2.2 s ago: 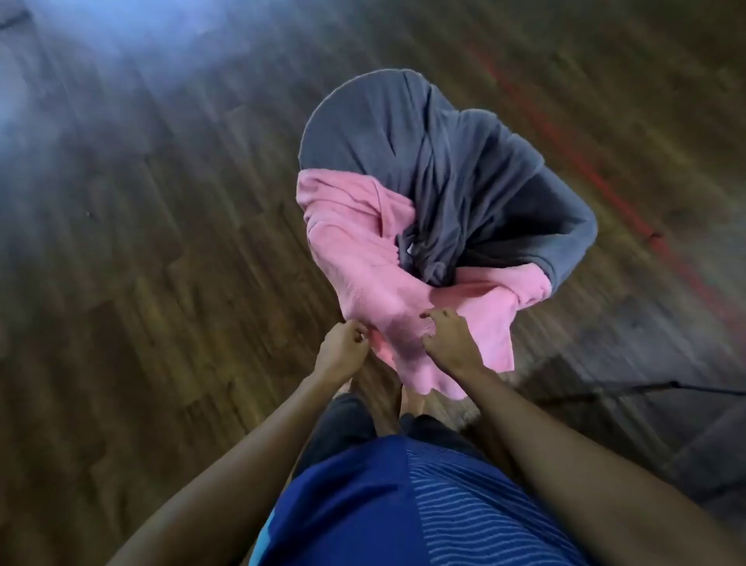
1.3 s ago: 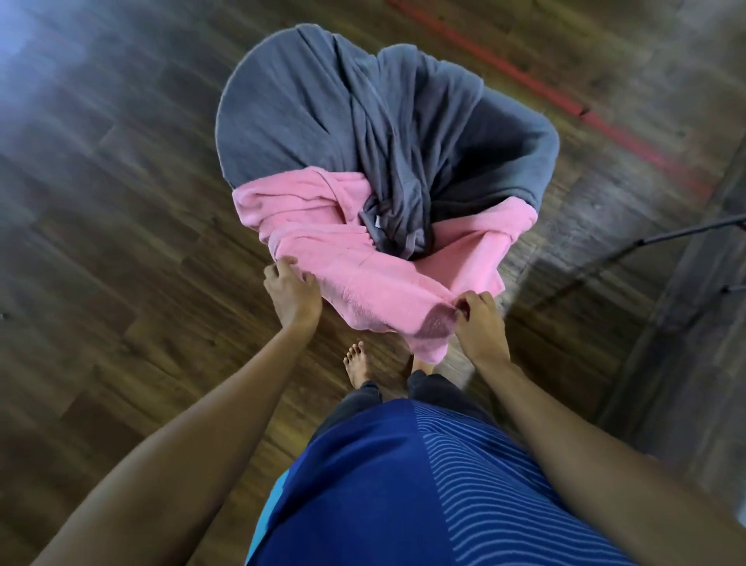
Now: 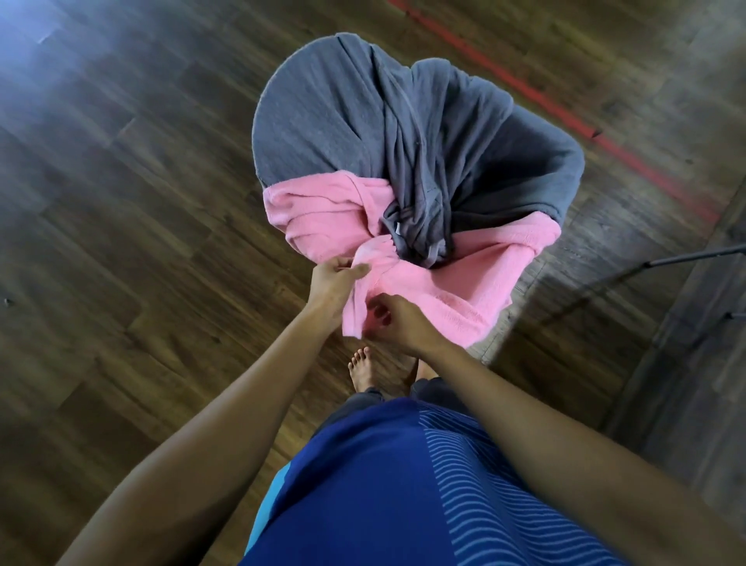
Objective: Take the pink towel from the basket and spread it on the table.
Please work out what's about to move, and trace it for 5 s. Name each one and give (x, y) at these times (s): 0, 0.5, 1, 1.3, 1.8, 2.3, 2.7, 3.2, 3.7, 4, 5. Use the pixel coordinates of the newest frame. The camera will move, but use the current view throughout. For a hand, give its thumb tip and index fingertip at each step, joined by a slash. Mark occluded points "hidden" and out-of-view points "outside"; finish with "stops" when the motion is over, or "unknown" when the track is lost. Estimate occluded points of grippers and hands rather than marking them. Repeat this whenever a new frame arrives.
pink towel: (443, 292) (447, 299) (460, 290) (455, 286) (516, 306) (569, 272) (614, 263) (615, 266) (675, 266) (641, 267) (676, 284)
left hand: (368, 269)/(362, 269) (357, 280)/(372, 259) (356, 256)/(364, 254) (399, 246)/(397, 242) (553, 226)/(558, 221) (590, 161)/(609, 174) (615, 187)/(589, 206) outside/(739, 157) (678, 140)/(662, 171) outside outside
right hand: (365, 336)/(367, 308) (361, 286)/(375, 303) (401, 290)/(398, 290) (452, 290)/(448, 295) (549, 235)/(545, 233) (678, 171)/(659, 188) outside outside outside outside outside

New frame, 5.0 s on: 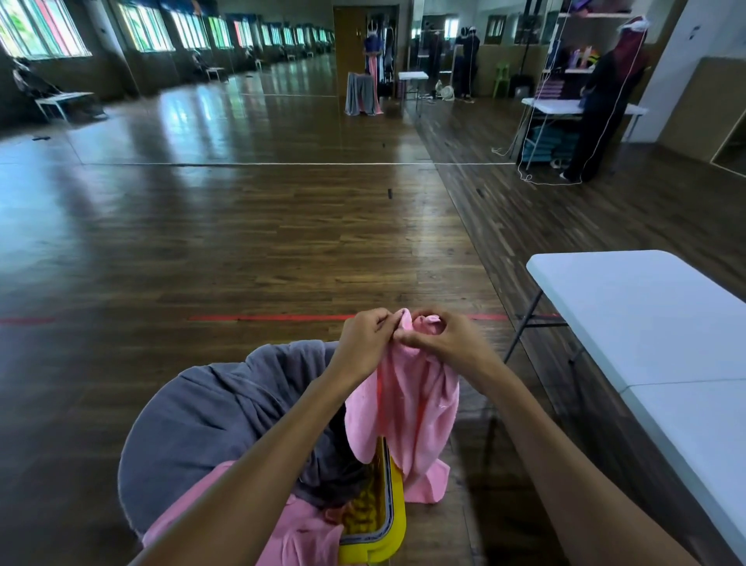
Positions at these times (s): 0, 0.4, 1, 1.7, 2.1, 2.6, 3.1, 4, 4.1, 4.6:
pink towel: (408, 403) (412, 393) (441, 372) (493, 282) (505, 238) (518, 225) (549, 180) (645, 241) (649, 246) (643, 264)
left hand: (401, 310)/(390, 337) (399, 329)/(395, 347) (426, 350)/(421, 346) (450, 201)/(441, 222) (491, 136)/(500, 137) (508, 137)/(514, 137) (533, 102)/(539, 101) (584, 263)/(579, 258) (588, 281)/(590, 275) (593, 294)/(590, 291)
right hand: (393, 333)/(402, 324) (426, 312)/(424, 317) (460, 267)/(464, 283) (557, 174)/(556, 188) (576, 117)/(579, 121) (578, 132)/(575, 138) (612, 92)/(607, 101) outside outside outside

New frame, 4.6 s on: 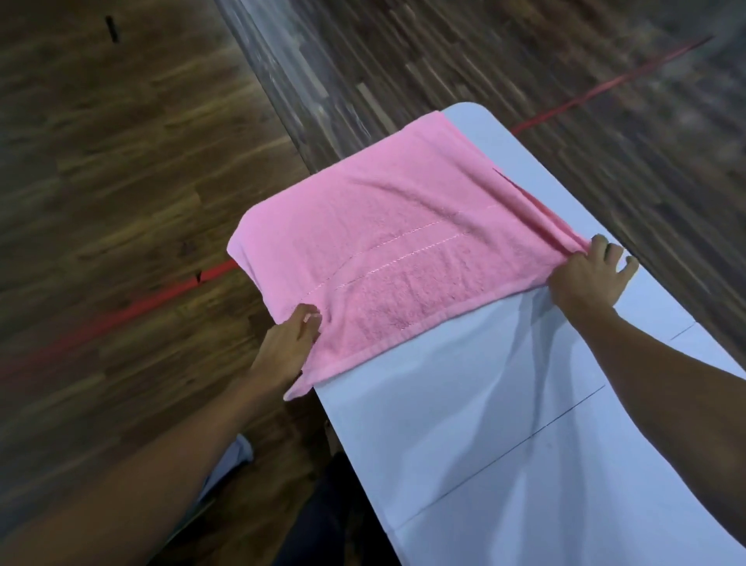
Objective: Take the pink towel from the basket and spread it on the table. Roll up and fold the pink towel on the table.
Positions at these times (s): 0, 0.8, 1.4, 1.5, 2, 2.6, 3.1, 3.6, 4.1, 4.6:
pink towel: (390, 233) (389, 223) (422, 260) (434, 278) (530, 415) (601, 497) (669, 503) stops
left hand: (321, 330)/(319, 317) (367, 334)/(314, 296) (441, 473)/(380, 416) (467, 524)/(402, 460) outside outside outside outside outside outside
right hand: (573, 272)/(579, 266) (472, 237)/(490, 207) (577, 358)/(593, 321) (609, 402)/(625, 360) outside outside outside outside outside outside

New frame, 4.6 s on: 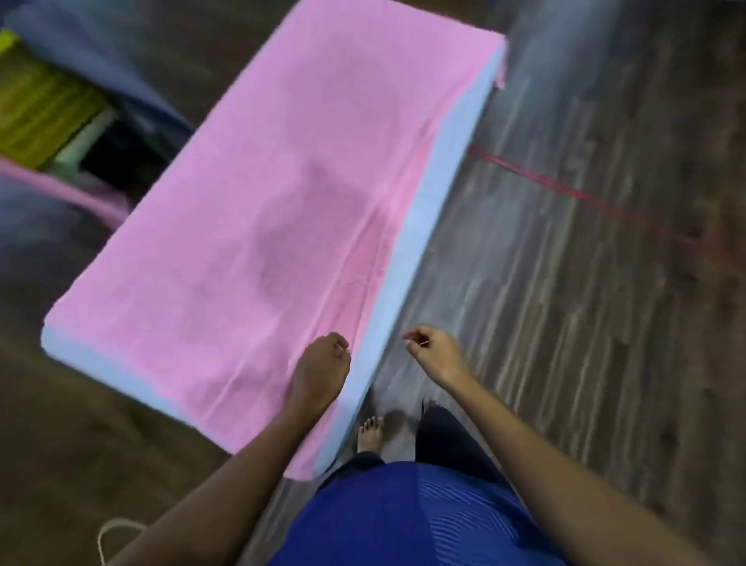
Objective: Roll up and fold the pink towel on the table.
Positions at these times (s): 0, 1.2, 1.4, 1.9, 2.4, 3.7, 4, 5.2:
pink towel: (286, 210) (338, 163) (352, 164) (363, 145) (363, 118) (365, 123) (375, 88) (399, 69)
left hand: (339, 349)/(345, 347) (416, 335)/(392, 320) (411, 309)/(407, 302) (418, 307)/(419, 303) (456, 225)/(441, 213) (451, 125)/(436, 121) (483, 102)/(472, 99) (477, 89)/(462, 83)
right hand: (407, 344)/(402, 339) (422, 280)/(409, 286) (424, 275)/(412, 280) (443, 217)/(423, 216) (460, 174)/(447, 179) (460, 75)/(446, 71) (475, 65)/(461, 59) (490, 49)/(476, 41)

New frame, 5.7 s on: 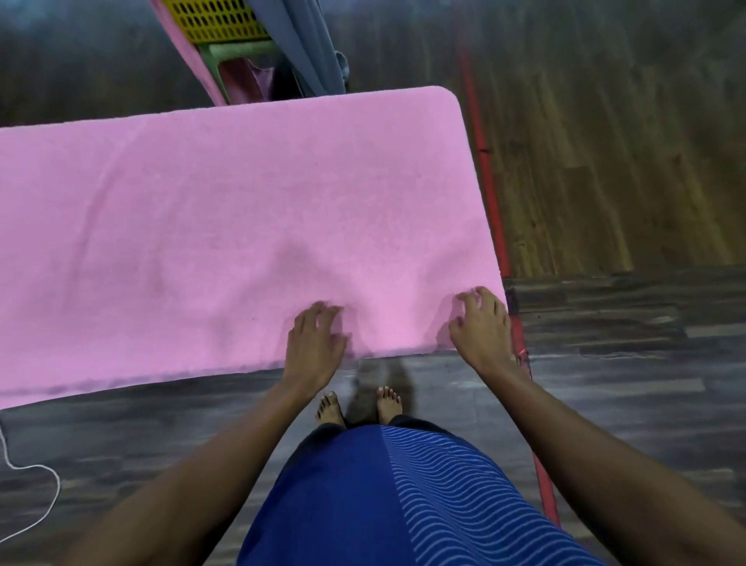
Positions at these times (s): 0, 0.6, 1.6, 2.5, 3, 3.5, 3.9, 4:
pink towel: (239, 239) (229, 244) (146, 251) (164, 202) (152, 205) (78, 228) (43, 243) (37, 246)
left hand: (345, 334)/(336, 306) (294, 332)/(284, 309) outside (38, 170)/(29, 154) (34, 164)/(25, 147) outside outside outside
right hand: (457, 322)/(460, 296) (412, 310)/(407, 286) (101, 344)/(125, 317) (124, 157)/(147, 134) (138, 161)/(154, 136) (25, 252)/(55, 228) outside outside

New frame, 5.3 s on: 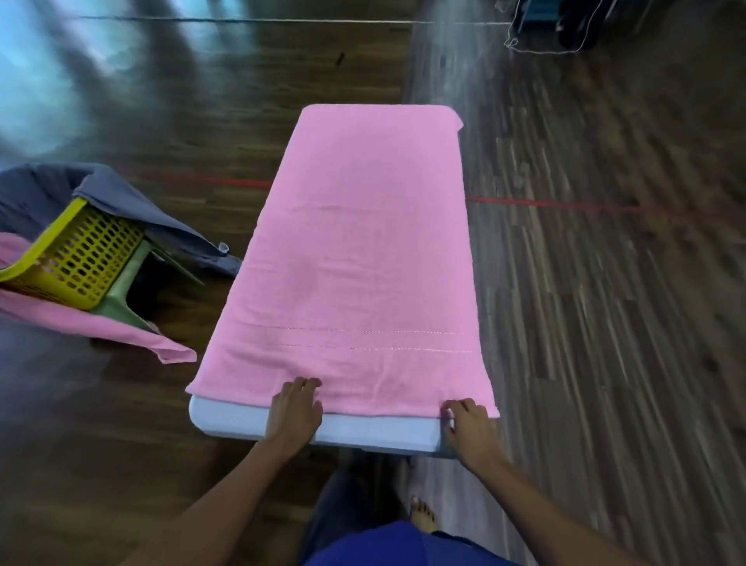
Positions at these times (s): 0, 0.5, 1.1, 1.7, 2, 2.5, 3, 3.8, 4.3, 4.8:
pink towel: (367, 245) (345, 248) (344, 246) (339, 242) (341, 232) (344, 232) (341, 234) stops
left hand: (317, 398)/(318, 382) (229, 412)/(237, 396) (215, 411)/(224, 397) (204, 396)/(216, 388) (208, 371)/(212, 373) (213, 394)/(221, 376) (218, 381)/(222, 378) (226, 375)/(230, 370) (223, 373)/(227, 365) (230, 369)/(230, 374)
right hand: (454, 446)/(447, 429) (447, 438)/(438, 420) (454, 427)/(448, 413) (459, 416)/(454, 412) (447, 393)/(448, 390) (440, 411)/(439, 395) (435, 398)/(441, 402) (429, 395)/(430, 396) (436, 407)/(427, 393) (423, 390)/(426, 400)

